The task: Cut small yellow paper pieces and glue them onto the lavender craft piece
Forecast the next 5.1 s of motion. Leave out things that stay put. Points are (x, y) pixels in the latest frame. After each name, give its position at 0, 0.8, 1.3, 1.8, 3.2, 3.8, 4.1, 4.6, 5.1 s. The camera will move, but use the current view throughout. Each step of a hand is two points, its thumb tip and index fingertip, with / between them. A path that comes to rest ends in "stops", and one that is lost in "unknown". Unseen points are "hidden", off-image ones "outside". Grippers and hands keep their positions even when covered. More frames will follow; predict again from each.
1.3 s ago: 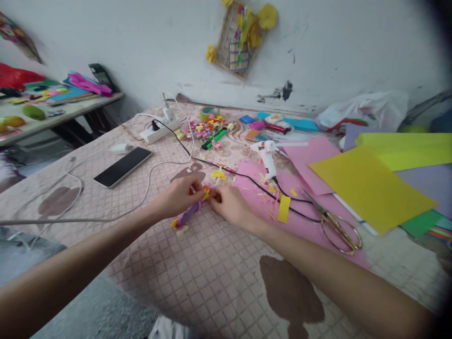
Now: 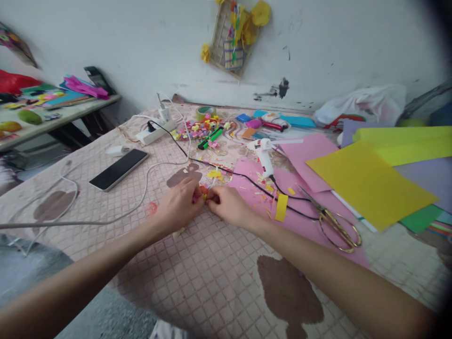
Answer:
lavender craft piece with paper flowers: (201, 196) (201, 195) (201, 195) (198, 198) (195, 200) (187, 210) (194, 203) stops
left hand: (200, 197)/(198, 200) (200, 197)/(198, 200) (201, 197)/(198, 201) (199, 199)/(199, 199) (196, 197)/(198, 197) (184, 201)/(182, 193) (193, 197)/(194, 197) (196, 196)/(197, 198) (197, 196)/(197, 197)

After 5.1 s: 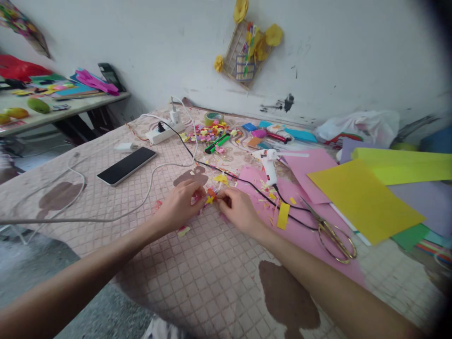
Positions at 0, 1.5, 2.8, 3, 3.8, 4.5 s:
lavender craft piece with paper flowers: (202, 202) (204, 200) (202, 200) (195, 212) (194, 212) (194, 204)
left hand: (205, 198)/(204, 199) (206, 200)/(206, 195) (207, 198)/(205, 195) (206, 197)/(204, 194) (189, 202)/(188, 195) (189, 211)/(188, 202)
right hand: (221, 202)/(215, 204) (217, 204)/(215, 206) (215, 203)/(212, 205) (215, 203)/(212, 206) (231, 211)/(228, 216) (274, 225)/(270, 230)

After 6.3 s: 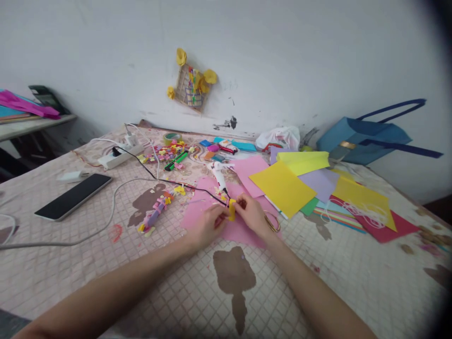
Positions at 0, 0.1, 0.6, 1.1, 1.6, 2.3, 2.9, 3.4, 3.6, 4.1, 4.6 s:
yellow paper strip: (232, 209) (235, 200) (223, 207) (219, 206) (223, 212) (228, 217) (220, 204) (221, 205) stops
gold-handled scissors: (269, 218) (269, 218) (269, 218) (259, 214) (253, 212) (246, 216) (235, 228) (237, 228) (237, 228) (237, 227) (242, 222)
left hand: (224, 221)/(230, 218) (222, 214)/(227, 209) (224, 209)/(223, 214) (221, 205)/(219, 207) (227, 211)/(223, 213) (229, 216)/(224, 222) (217, 204)/(214, 209) (219, 204)/(213, 209) (219, 204)/(214, 209) (219, 204)/(214, 209) (222, 206)/(216, 212)
right hand: (235, 202)/(237, 205) (239, 197)/(240, 200) (251, 199)/(250, 204) (259, 215)/(267, 219) (242, 218)/(242, 217) (240, 215)/(236, 226) (230, 230)/(234, 244) (230, 229)/(235, 243) (230, 229)/(235, 243) (231, 229)/(236, 244) (235, 222)/(237, 237)

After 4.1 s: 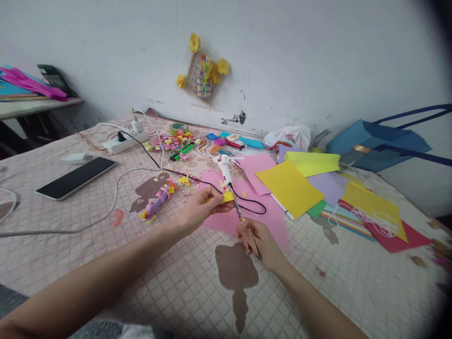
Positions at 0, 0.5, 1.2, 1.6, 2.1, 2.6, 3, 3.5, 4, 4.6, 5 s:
yellow paper strip: (227, 197) (229, 199) (230, 214) (235, 219) (240, 216) (240, 216) (238, 219) stops
gold-handled scissors: (243, 221) (249, 217) (248, 216) (252, 212) (257, 210) (253, 212) (253, 212) stops
left hand: (227, 195)/(220, 200) (230, 198)/(223, 204) (233, 210)/(226, 215) (235, 215)/(233, 213) (240, 228)/(239, 227) (241, 223)/(234, 222) (241, 227)/(232, 226) (240, 228)/(234, 220) (242, 224)/(237, 229) (237, 213)/(237, 227) (239, 223)/(233, 228)
right hand: (237, 222)/(241, 239) (242, 216)/(243, 231) (238, 222)/(242, 229) (240, 219)/(243, 227) (243, 215)/(246, 223) (240, 219)/(246, 229) (241, 218)/(247, 229) (243, 214)/(247, 230) (241, 219)/(244, 226) (242, 217)/(245, 224) (242, 216)/(246, 225)

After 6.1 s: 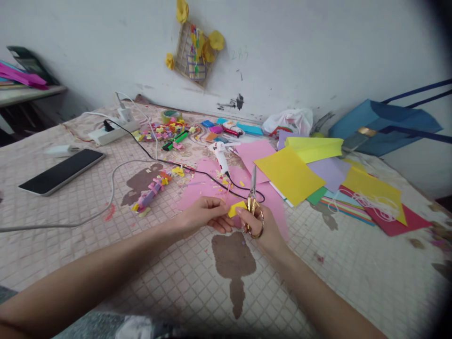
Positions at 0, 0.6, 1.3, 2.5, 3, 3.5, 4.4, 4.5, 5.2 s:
yellow paper strip: (237, 208) (236, 208) (221, 182) (223, 187) (223, 187) (228, 211) (232, 213) stops
gold-handled scissors: (252, 202) (249, 203) (237, 214) (236, 213) (237, 212) (245, 202) (243, 204) (244, 202) (251, 203)
left hand: (235, 208)/(231, 219) (236, 209)/(228, 216) (220, 184)/(214, 190) (223, 189)/(215, 193) (222, 189)/(214, 193) (234, 210)/(226, 215) (234, 216)/(236, 214) (234, 213)/(232, 214) (236, 216)/(228, 220)
right hand: (237, 209)/(240, 216) (235, 208)/(237, 217) (230, 213)/(233, 231) (233, 212)/(235, 231) (231, 214)/(238, 232) (233, 211)/(235, 216) (236, 214)/(241, 221) stops

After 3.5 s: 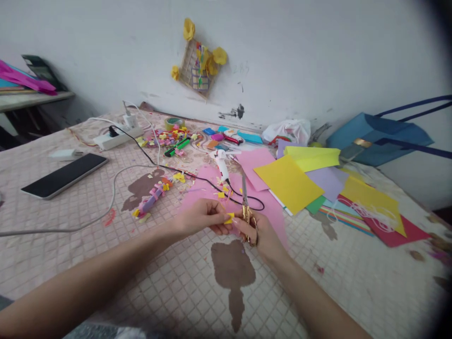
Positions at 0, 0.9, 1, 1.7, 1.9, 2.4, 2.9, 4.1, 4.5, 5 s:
yellow paper strip: (229, 218) (233, 221) (230, 219) (232, 221) (233, 226) (222, 195) (218, 190) (222, 199) stops
gold-handled scissors: (246, 209) (243, 212) (245, 210) (251, 211) (249, 212) (239, 217) stops
left hand: (234, 218)/(226, 223) (235, 224)/(236, 222) (234, 220)/(232, 221) (236, 223)/(229, 227) (237, 226)/(229, 229) (223, 196)/(218, 200) (217, 191)/(213, 194) (223, 200)/(218, 203) stops
right hand: (233, 219)/(235, 223) (236, 221)/(241, 228) (237, 217)/(240, 227) (235, 218)/(239, 226) (235, 220)/(239, 228) (245, 214)/(235, 242) (242, 216)/(236, 246) (241, 215)/(236, 246) (240, 216)/(239, 244) (241, 215)/(242, 243)

